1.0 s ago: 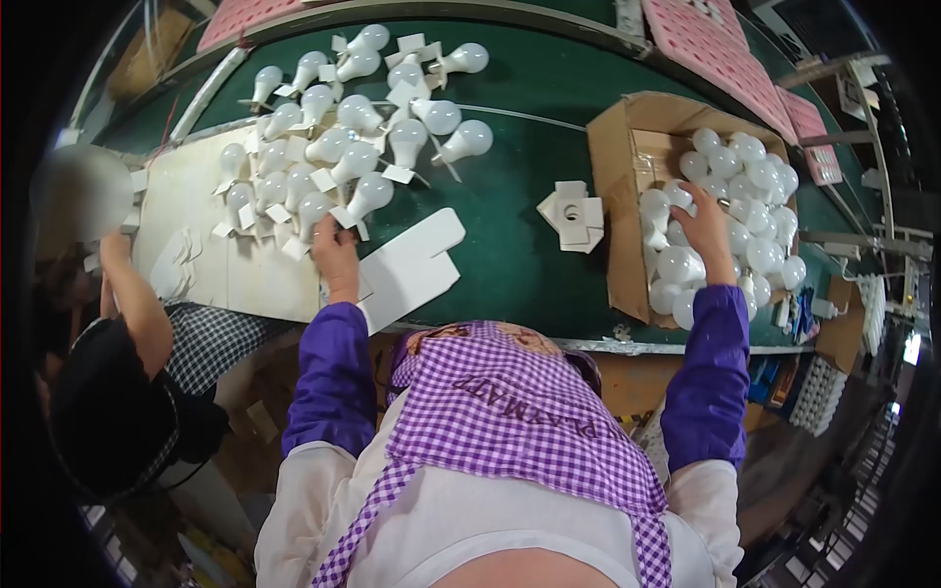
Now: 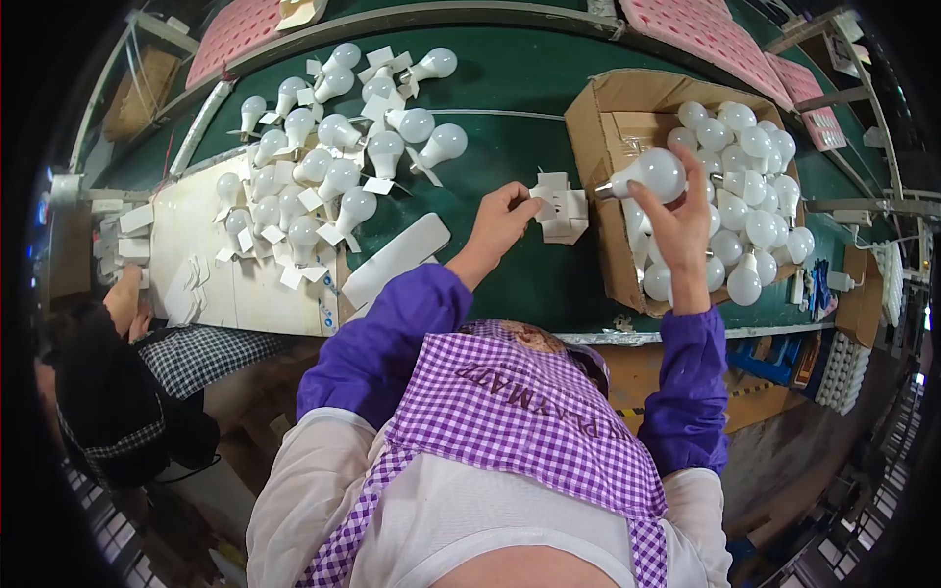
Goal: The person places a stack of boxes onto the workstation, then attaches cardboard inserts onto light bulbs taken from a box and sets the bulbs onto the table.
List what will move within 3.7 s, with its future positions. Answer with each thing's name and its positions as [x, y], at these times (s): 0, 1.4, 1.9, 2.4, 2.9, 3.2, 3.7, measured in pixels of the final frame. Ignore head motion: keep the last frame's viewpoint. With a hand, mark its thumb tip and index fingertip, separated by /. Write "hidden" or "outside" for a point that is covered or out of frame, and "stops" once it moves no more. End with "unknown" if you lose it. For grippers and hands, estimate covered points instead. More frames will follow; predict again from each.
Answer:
white light bulb: [650, 176] [338, 102] stops
white cardboard insert: [553, 203] [310, 108] [311, 118] [311, 118] [311, 118] [311, 118] hidden
white light bulb: hidden [665, 169] [665, 166] [672, 176] [601, 194] [565, 208] [242, 155]
white cardboard insert: hidden [560, 210] [560, 210] [563, 201] [539, 202] [514, 218] [274, 156]
left hand: [539, 202]/[531, 211] [306, 111]/[309, 102] [569, 188]/[544, 191] [556, 196]/[544, 202] [523, 192]/[526, 200] [517, 214]/[516, 201] [267, 154]/[260, 147]
right hand: [635, 188]/[668, 153] [666, 165]/[674, 150] [637, 179]/[641, 161] [668, 182]/[686, 159] [610, 195]/[631, 165] [576, 208]/[586, 184] [644, 194]/[642, 168]

